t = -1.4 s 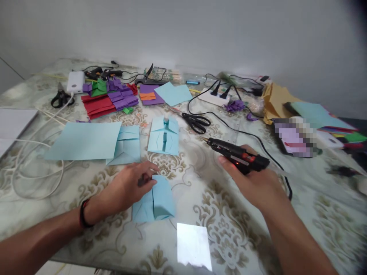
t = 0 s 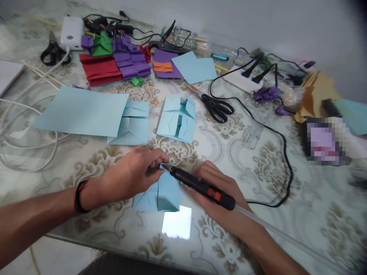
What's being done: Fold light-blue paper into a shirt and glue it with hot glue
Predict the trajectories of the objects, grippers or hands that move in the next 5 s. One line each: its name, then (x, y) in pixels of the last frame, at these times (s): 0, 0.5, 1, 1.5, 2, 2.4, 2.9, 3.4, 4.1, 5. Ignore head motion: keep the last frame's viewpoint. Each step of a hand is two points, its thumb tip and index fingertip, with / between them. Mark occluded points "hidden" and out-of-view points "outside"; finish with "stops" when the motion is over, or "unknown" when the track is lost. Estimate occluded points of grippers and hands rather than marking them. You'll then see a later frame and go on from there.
folded light-blue paper shirt: (158, 191) (158, 190) (158, 189) (158, 186) (157, 183) (155, 179) (156, 179) (161, 179) (161, 184) (163, 183)
black hot glue gun with orange trigger: (202, 187) (205, 187) (208, 188) (209, 187) (211, 184) (209, 184) (209, 183) (206, 189) (197, 191) (205, 187)
left hand: (158, 168)/(166, 164) (157, 167)/(166, 162) (157, 166)/(165, 163) (156, 165)/(163, 162) (156, 162)/(161, 157) (156, 160)/(161, 155) (157, 158)/(161, 153) (162, 160)/(164, 156) (161, 163)/(165, 157) (163, 163)/(165, 156)
right hand: (191, 185)/(199, 193) (192, 186)/(204, 193) (194, 184)/(205, 195) (196, 184)/(210, 195) (197, 183)/(213, 193) (197, 183)/(214, 192) (197, 183)/(210, 192) (193, 187)/(197, 190) (188, 189)/(200, 197) (194, 186)/(208, 195)

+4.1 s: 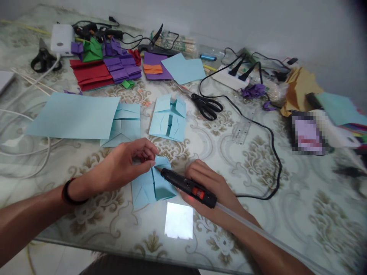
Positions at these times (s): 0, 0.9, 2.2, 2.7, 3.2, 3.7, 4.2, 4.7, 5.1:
folded light-blue paper shirt: (154, 183) (155, 182) (156, 182) (158, 181) (159, 181) (162, 183) (159, 186) (161, 187) (163, 189)
black hot glue gun with orange trigger: (188, 187) (195, 183) (197, 181) (194, 177) (219, 146) (209, 144) (211, 149) stops
left hand: (153, 162)/(157, 157) (155, 162)/(157, 156) (155, 161)/(156, 155) (154, 160)/(155, 154) (149, 162)/(159, 158) (150, 173)/(169, 176) (152, 178)/(168, 177) (156, 187)/(163, 187) (155, 194)/(165, 190)
right hand: (180, 186)/(191, 193) (185, 182)/(198, 190) (189, 180)/(200, 188) (192, 178)/(197, 182) (219, 151)/(217, 146) (218, 164)/(200, 153) (183, 189)/(164, 179) (187, 187)/(167, 178) (192, 185)/(169, 176)

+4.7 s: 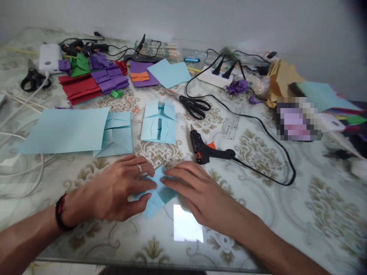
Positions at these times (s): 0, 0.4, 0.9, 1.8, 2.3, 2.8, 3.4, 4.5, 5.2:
left hand: (150, 193)/(158, 192) (151, 199)/(161, 195) (150, 197)/(161, 193) (149, 193)/(153, 175) (152, 191)/(154, 181) (152, 191)/(152, 180) (152, 191)/(156, 182) (154, 193)/(161, 189) (154, 194)/(161, 189)
right hand: (181, 189)/(161, 183) (186, 186)/(163, 180) (187, 185)/(163, 175) (177, 187)/(165, 179) (171, 200)/(161, 187) (163, 201)/(153, 181) (168, 199)/(160, 195) (169, 199)/(162, 191) (172, 191)/(163, 182)

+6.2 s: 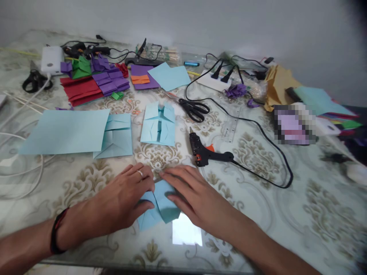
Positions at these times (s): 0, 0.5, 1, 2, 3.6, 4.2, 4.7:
folded light-blue paper shirt: (157, 205) (159, 212) (161, 219) (162, 219) (158, 197) (144, 177) (143, 179)
black hot glue gun with orange trigger: (200, 151) (200, 151) (200, 151) (200, 151) (200, 151) (199, 150) (223, 156)
left hand: (149, 199)/(152, 195) (157, 197)/(161, 192) (160, 201)/(153, 215) (158, 200)/(151, 210) (158, 194)/(148, 203) (145, 168)/(139, 175) unknown
right hand: (169, 195)/(160, 177) (168, 200)/(174, 207) (165, 208)/(178, 216) (171, 200)/(181, 212) (172, 193)/(174, 200) (212, 159)/(202, 145) (217, 165)/(216, 164)

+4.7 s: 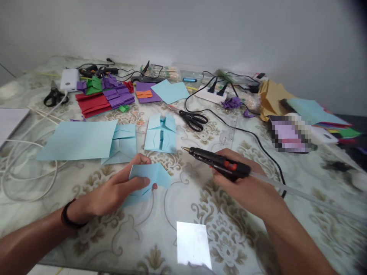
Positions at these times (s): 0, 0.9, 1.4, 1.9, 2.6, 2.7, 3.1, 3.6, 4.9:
folded light-blue paper shirt: (147, 184) (145, 187) (146, 189) (146, 188) (145, 188) (145, 187) (144, 184) (142, 180) (140, 176)
black hot glue gun with orange trigger: (221, 163) (205, 188) (203, 187) (204, 187) (205, 187) (205, 186) (206, 187) stops
right hand: (216, 171)/(215, 170) (188, 189)/(197, 195) (188, 188)/(198, 194) (190, 189)/(202, 196) (193, 189)/(204, 196) (193, 188)/(205, 196) (193, 189)/(206, 196) (195, 188)/(209, 196) (193, 191)/(206, 198)

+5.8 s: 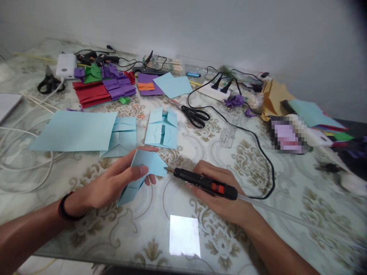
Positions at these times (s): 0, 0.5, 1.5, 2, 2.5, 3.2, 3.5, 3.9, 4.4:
black hot glue gun with orange trigger: (206, 183) (205, 182) (196, 190) (192, 192) (200, 188) (204, 187) (202, 188) (200, 190) (198, 165)
left hand: (148, 164)/(157, 152) (153, 171)/(159, 152) (154, 171)/(159, 153) (153, 172)/(159, 153) (153, 170)/(159, 153) (152, 168)/(157, 152) (153, 168)/(156, 152) (152, 166)/(156, 152) (145, 164)/(156, 153)
right hand: (191, 184)/(202, 190) (194, 183)/(207, 190) (189, 188)/(200, 197) (184, 189)/(194, 197) (192, 186)/(203, 195) (194, 184)/(205, 192) (192, 185)/(202, 192) (191, 187)/(200, 194) (199, 172)/(196, 165)

